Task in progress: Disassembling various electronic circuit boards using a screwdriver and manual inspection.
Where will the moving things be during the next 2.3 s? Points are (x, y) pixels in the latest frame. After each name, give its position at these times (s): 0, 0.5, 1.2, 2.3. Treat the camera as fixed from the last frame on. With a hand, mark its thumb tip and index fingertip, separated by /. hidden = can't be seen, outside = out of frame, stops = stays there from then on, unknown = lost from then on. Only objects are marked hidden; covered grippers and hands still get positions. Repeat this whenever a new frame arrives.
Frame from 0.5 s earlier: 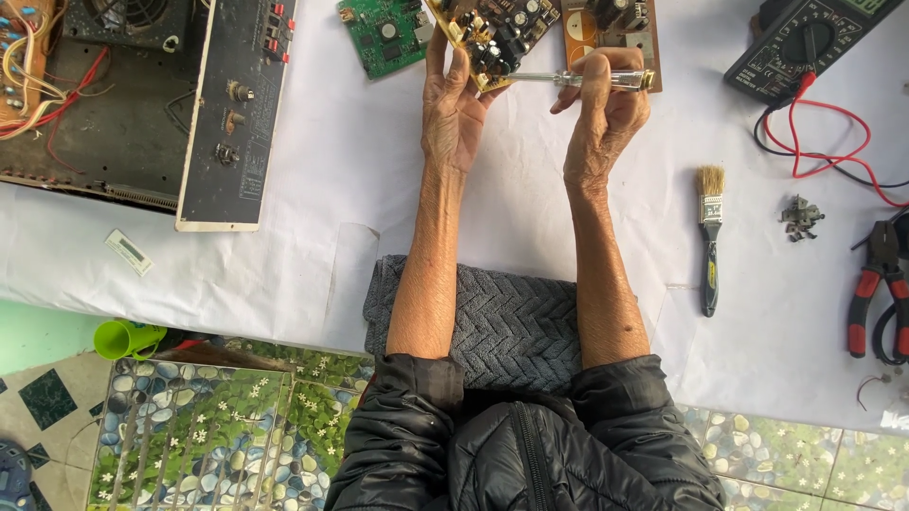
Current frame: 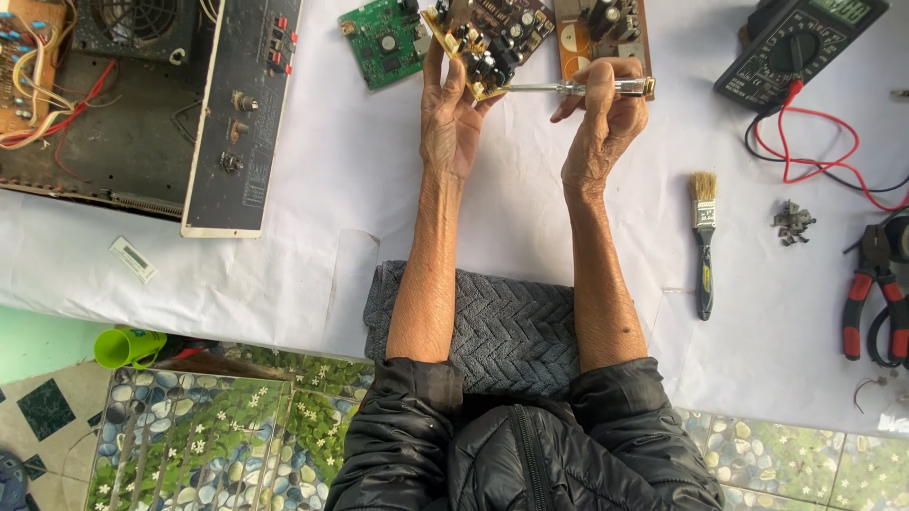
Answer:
yellow circuit board with black connectors: (473, 54) (478, 50) (474, 78) (486, 64)
left hand: (458, 69)/(442, 33) (462, 64)/(443, 30) (460, 67)/(448, 33) (514, 90)/(481, 39)
right hand: (607, 70)/(584, 87) (617, 62)/(591, 76) (615, 68)/(590, 79) (623, 63)/(597, 60)

